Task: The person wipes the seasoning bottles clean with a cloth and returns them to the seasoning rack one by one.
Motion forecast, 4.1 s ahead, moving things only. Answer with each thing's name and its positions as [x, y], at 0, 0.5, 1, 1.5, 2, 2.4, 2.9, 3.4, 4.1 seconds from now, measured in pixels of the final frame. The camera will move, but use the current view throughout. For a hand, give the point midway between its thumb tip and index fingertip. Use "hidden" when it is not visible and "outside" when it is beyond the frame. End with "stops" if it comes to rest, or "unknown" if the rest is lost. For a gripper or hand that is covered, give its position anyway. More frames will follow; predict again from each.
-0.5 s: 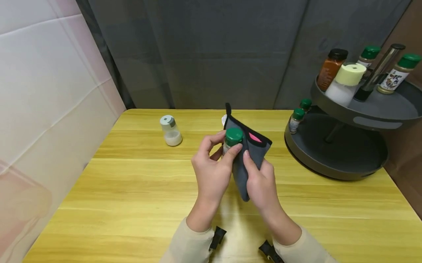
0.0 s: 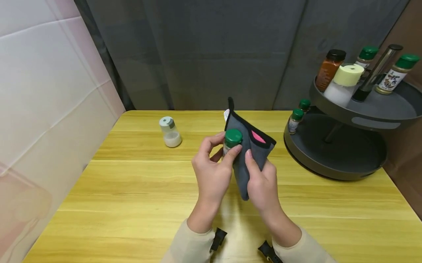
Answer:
gray cloth with black trim and pink inside: [251, 150] [255, 144] [255, 145] [247, 158] [245, 159] [253, 144] stops
right hand: [235, 147] [245, 140] [244, 140] [234, 150] [231, 151] [243, 142] stops

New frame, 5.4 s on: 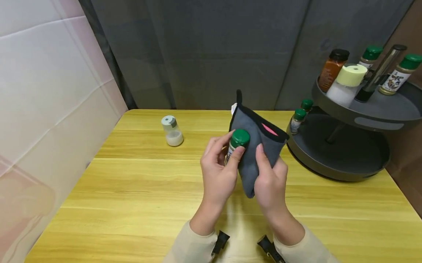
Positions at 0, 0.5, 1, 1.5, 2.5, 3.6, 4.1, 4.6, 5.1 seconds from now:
gray cloth with black trim and pink inside: [256, 145] [250, 155] [246, 159] [247, 156] [256, 145] [255, 145] [254, 147] [253, 152] [250, 158]
left hand: [232, 139] [230, 138] [226, 135] [225, 133] [233, 135] [228, 138] stops
right hand: [244, 143] [237, 148] [230, 153] [231, 154] [240, 149] [239, 147] [241, 146] [243, 147] [238, 150]

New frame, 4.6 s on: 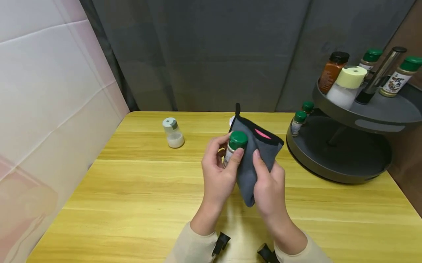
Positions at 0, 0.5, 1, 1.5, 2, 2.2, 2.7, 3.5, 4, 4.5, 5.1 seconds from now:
right hand: [243, 148] [238, 152] [238, 157] [237, 156] [239, 151] [235, 152] [238, 156] [240, 155] [248, 149] [247, 148] [244, 149]

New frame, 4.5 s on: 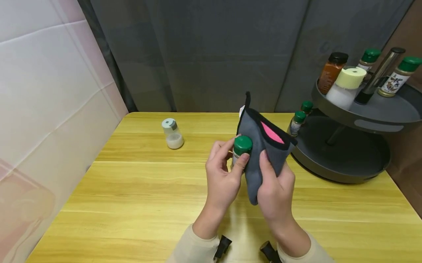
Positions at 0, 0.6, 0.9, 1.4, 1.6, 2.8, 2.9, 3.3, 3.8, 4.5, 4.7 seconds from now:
small green-capped seasoning bottle: [241, 153] [237, 152] [228, 148] [233, 148] [228, 146] [231, 148] [231, 148] [234, 149] [239, 152] [239, 151] [233, 150]
gray cloth with black trim and pink inside: [261, 150] [256, 151] [245, 161] [251, 155] [246, 162] [249, 161] [248, 162] [252, 154] [258, 150] [259, 150] [253, 161]
left hand: [235, 145] [229, 144] [222, 141] [227, 141] [224, 138] [227, 141] [227, 140] [231, 142] [234, 144] [234, 143] [228, 141]
right hand: [248, 149] [244, 150] [232, 159] [239, 154] [231, 161] [234, 157] [234, 156] [240, 153] [246, 145] [248, 146] [241, 156]

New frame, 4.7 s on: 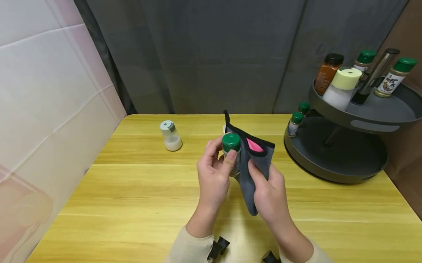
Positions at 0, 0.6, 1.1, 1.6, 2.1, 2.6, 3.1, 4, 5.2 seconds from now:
small green-capped seasoning bottle: [231, 151] [234, 149] [234, 146] [239, 145] [233, 142] [225, 143] [218, 142] [221, 143] [226, 143]
gray cloth with black trim and pink inside: [250, 162] [261, 161] [263, 155] [263, 157] [258, 155] [258, 153] [251, 161] [246, 167] [251, 160]
left hand: [225, 142] [224, 143] [224, 140] [229, 138] [222, 134] [215, 136] [210, 136] [212, 137] [217, 137]
right hand: [239, 157] [260, 143] [259, 138] [257, 138] [252, 137] [255, 133] [247, 141] [239, 146] [243, 142]

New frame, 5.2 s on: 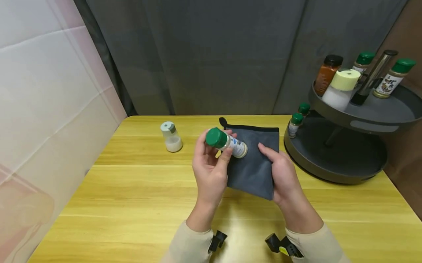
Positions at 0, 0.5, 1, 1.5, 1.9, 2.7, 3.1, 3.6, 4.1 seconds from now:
small green-capped seasoning bottle: [227, 143] [226, 141] [224, 141] [222, 141] [219, 142] [211, 143] [211, 144] [211, 144] [215, 135]
gray cloth with black trim and pink inside: [252, 160] [253, 161] [253, 161] [252, 164] [246, 173] [267, 168] [274, 167] [273, 174] [274, 179]
left hand: [218, 137] [217, 137] [216, 137] [213, 136] [211, 137] [202, 138] [202, 139] [202, 139] [206, 131]
right hand: [244, 143] [246, 144] [246, 144] [245, 146] [237, 153] [259, 153] [268, 150] [265, 159] [263, 163]

